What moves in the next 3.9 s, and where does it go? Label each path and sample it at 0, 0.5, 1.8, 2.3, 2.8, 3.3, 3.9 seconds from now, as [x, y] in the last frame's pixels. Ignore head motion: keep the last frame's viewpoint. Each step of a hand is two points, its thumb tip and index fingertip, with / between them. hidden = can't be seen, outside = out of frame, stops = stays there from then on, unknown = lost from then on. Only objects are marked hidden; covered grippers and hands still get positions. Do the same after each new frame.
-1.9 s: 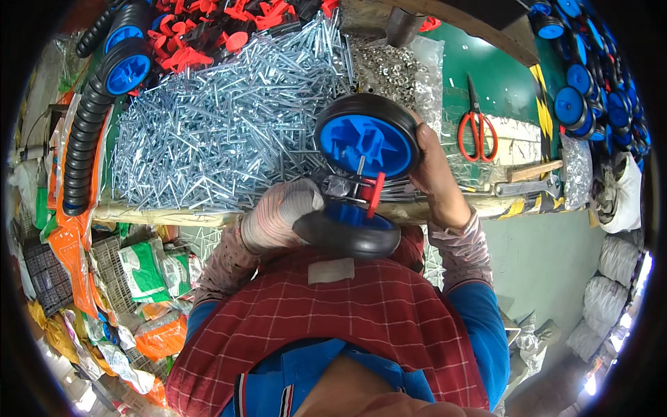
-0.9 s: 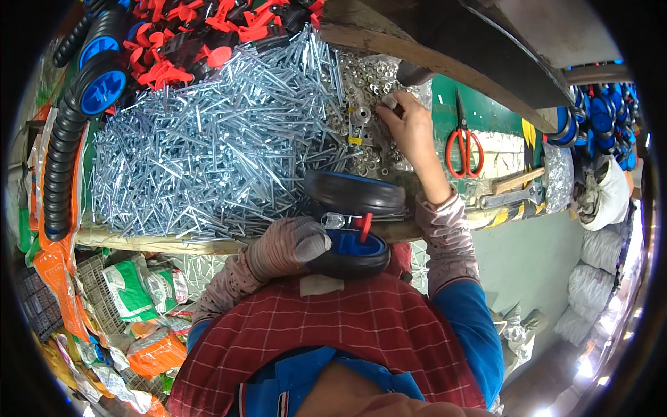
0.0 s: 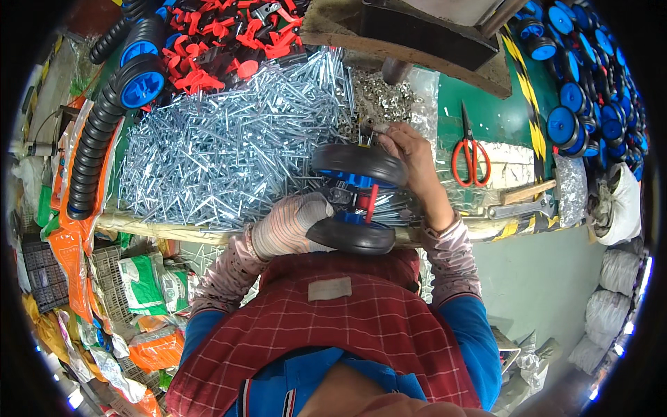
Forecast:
blue wheel with black tire: [351, 232] [376, 122] hidden hidden hidden hidden hidden
black caster bracket with red brake: [352, 198] [391, 178] hidden hidden hidden hidden hidden
blue wheel with black tire: hidden hidden [142, 99] [188, 123] [199, 116] [262, 136] [288, 181]
blue wheel with black tire: hidden hidden hidden [209, 145] [212, 149] [207, 132] [207, 132]
metal axle pin: hidden hidden hidden hidden [327, 83] [279, 131] hidden
left hand: [334, 222]/[346, 206] [358, 123]/[355, 97] [141, 87]/[126, 61] [206, 147]/[185, 113] [198, 113]/[191, 89] [254, 151]/[246, 131] [290, 204]/[262, 165]
right hand: [380, 141]/[379, 130] [396, 127]/[392, 114] [433, 101]/[427, 99] [290, 96]/[301, 89] [337, 99]/[337, 89] [303, 140]/[283, 129] [314, 58]/[302, 46]

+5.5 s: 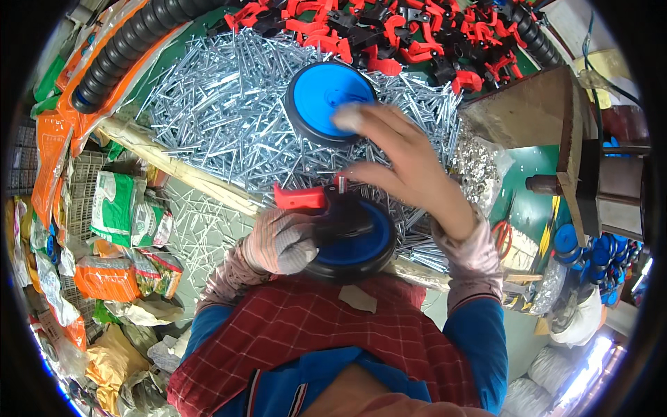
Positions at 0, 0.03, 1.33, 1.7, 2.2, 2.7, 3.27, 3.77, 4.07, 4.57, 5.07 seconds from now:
blue wheel with black tire: [349, 240] [347, 242] [403, 278] [404, 278] [407, 274] [473, 168] [471, 196] hidden hidden hidden hidden
blue wheel with black tire: [330, 102] [330, 102] [433, 233] [437, 233] [436, 230] [438, 195] hidden hidden hidden hidden hidden
black caster bracket with red brake: [323, 206] [326, 205] [406, 247] [407, 245] [410, 242] [424, 179] [421, 190] hidden hidden hidden hidden
strung stack of blue and black wheels: hidden hidden hidden hidden hidden hidden hidden outside outside [357, 52] [349, 48]
left hand: [311, 249]/[310, 242] [312, 249]/[310, 242] [378, 268]/[395, 265] [381, 270]/[395, 264] [386, 265]/[401, 259] [484, 160]/[469, 145] [473, 186]/[483, 156] outside outside [291, 1]/outside [411, 101]/[439, 85]
right hand: [354, 210]/[338, 162] [344, 180]/[333, 133] [458, 180]/[465, 173] [460, 178]/[467, 174] [468, 176]/[461, 172] [470, 182]/[459, 176] [490, 198]/[486, 189] [557, 222]/[563, 217] [481, 195]/[477, 187] [389, 114]/[403, 100] [393, 90]/[402, 83]

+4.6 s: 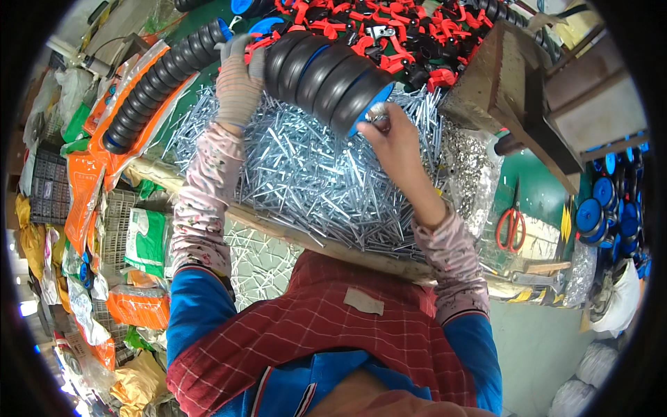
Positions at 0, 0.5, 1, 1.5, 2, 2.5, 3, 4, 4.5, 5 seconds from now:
blue wheel with black tire: hidden hidden [368, 112] [328, 132] [271, 215] [326, 209] [332, 208] [364, 270] [366, 263] [377, 264]
blue wheel with black tire: hidden hidden hidden hidden [377, 119] [377, 119] [377, 119] [377, 119] [385, 121] [393, 168]
black caster bracket with red brake: hidden hidden hidden hidden hidden hidden [428, 62] [375, 191] [363, 224] [383, 222]
metal axle pin: hidden hidden hidden hidden [379, 250] [339, 212] [351, 219] [370, 230] [375, 207] [390, 199]
left hand: [261, 50]/[252, 35] [366, 108]/[384, 86] [365, 88]/[369, 80] [301, 145]/[292, 105] [257, 233]/[247, 211] [308, 236]/[292, 197] [330, 235]/[305, 196] [333, 266]/[333, 257] [339, 262]/[343, 251] [349, 266]/[348, 235]
right hand: [362, 126]/[374, 111] [365, 105]/[371, 96] [480, 317]/[472, 308] [356, 251]/[355, 244] [379, 247]/[374, 240] [348, 241]/[340, 225] [416, 78]/[433, 66] [386, 206]/[382, 175] [419, 113]/[425, 103] [417, 157]/[427, 133]

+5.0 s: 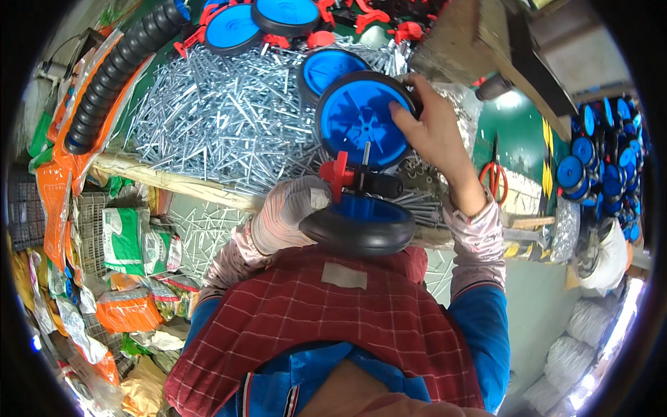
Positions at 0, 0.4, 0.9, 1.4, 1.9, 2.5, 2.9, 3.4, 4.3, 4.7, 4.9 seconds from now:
blue wheel with black tire: [357, 226] [387, 236] [389, 248] [389, 241] [388, 240] [387, 239] [387, 240] [398, 196] [436, 122] [437, 116] [438, 106]
blue wheel with black tire: [367, 121] [413, 163] [408, 188] [406, 182] [406, 182] [404, 181] [405, 179] [414, 143] hidden hidden hidden
black caster bracket with red brake: [360, 180] [402, 205] [398, 218] [397, 212] [398, 211] [395, 210] [394, 207] [400, 193] [409, 168] [409, 159] [409, 150]
metal axle pin: [366, 155] [406, 184] hidden hidden hidden hidden hidden hidden hidden hidden hidden
left hand: [328, 231]/[323, 198] [377, 231]/[380, 220] [357, 240]/[375, 231] [360, 236]/[374, 228] [360, 235]/[375, 226] [356, 236]/[376, 225] [357, 236]/[376, 221] [402, 210]/[389, 155] [436, 112]/[436, 94] [406, 110]/[440, 94] [403, 106]/[430, 94]
right hand: [392, 107]/[401, 84] [434, 162]/[448, 139] [448, 144]/[450, 137] [437, 136]/[446, 135] [438, 134]/[443, 128] [435, 134]/[443, 135] [446, 129]/[445, 124] [419, 161]/[424, 133] [445, 137]/[441, 127] [444, 133]/[432, 130] [443, 127]/[429, 124]

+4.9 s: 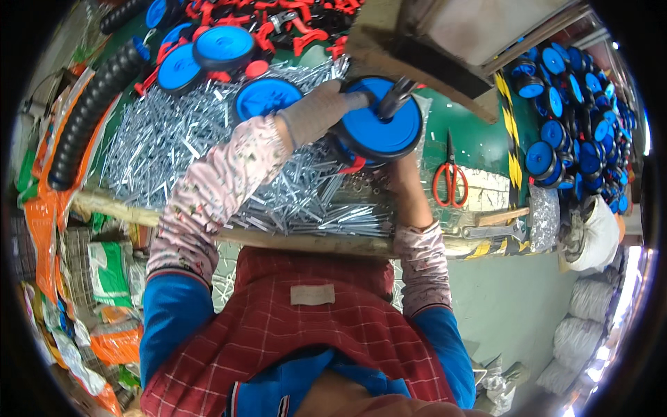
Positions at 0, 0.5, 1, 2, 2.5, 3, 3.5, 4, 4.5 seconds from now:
blue wheel with black tire: [267, 102] [274, 108] [229, 131] [253, 162] [260, 154] [239, 124] [272, 177] [273, 200] [225, 196]
black caster bracket with red brake: hidden hidden hidden hidden hidden hidden [306, 50] [273, 126] [223, 154]
metal axle pin: hidden hidden hidden hidden [271, 155] [252, 118] [262, 138] [271, 155] [217, 137]
left hand: [341, 123]/[367, 106] [261, 141]/[265, 113] [206, 154]/[192, 127] [227, 178]/[226, 153] [249, 179]/[237, 146] [224, 143]/[224, 116] [270, 205]/[244, 171] [244, 203]/[246, 194] [195, 190]/[201, 196]
right hand: [389, 137]/[376, 136] [618, 197]/[613, 171] [342, 181]/[343, 175] [337, 205]/[336, 199] [301, 162]/[285, 147] [243, 142]/[224, 95] [323, 49]/[314, 40] [295, 115]/[289, 129] [237, 129]/[231, 120]

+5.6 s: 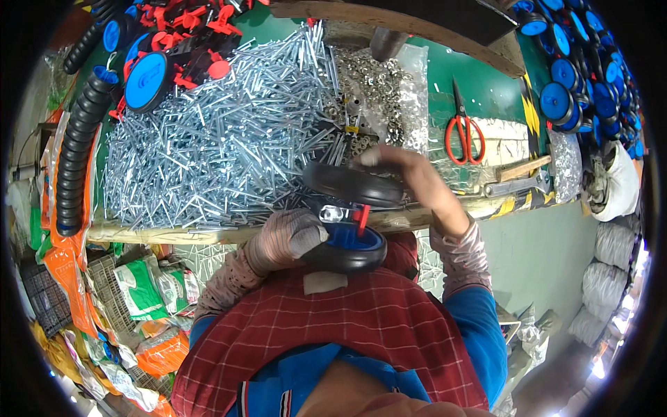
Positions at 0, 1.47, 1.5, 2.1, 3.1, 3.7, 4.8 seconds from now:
blue wheel with black tire: [345, 247] [353, 170] [353, 150] [350, 87] hidden hidden hidden
blue wheel with black tire: [353, 185] [351, 109] [352, 90] hidden hidden hidden hidden
blue wheel with black tire: [148, 81] [148, 81] [148, 81] hidden [156, 81] [189, 142] [258, 181]
black caster bracket with red brake: [346, 216] hidden hidden [369, 140] hidden hidden hidden
metal axle pin: hidden hidden hidden hidden hidden [245, 63] [233, 150]
left hand: [318, 247]/[324, 223] [349, 185]/[334, 142] [350, 158]/[329, 115] [332, 96]/[354, 58] [141, 83]/[125, 84] [163, 163]/[170, 137] [231, 197]/[225, 188]
right hand: [384, 171]/[367, 147] [386, 108]/[377, 99] [391, 108]/[379, 98] [378, 93]/[368, 88] [325, 77]/[321, 73] [241, 55]/[241, 42] [236, 67]/[238, 49]

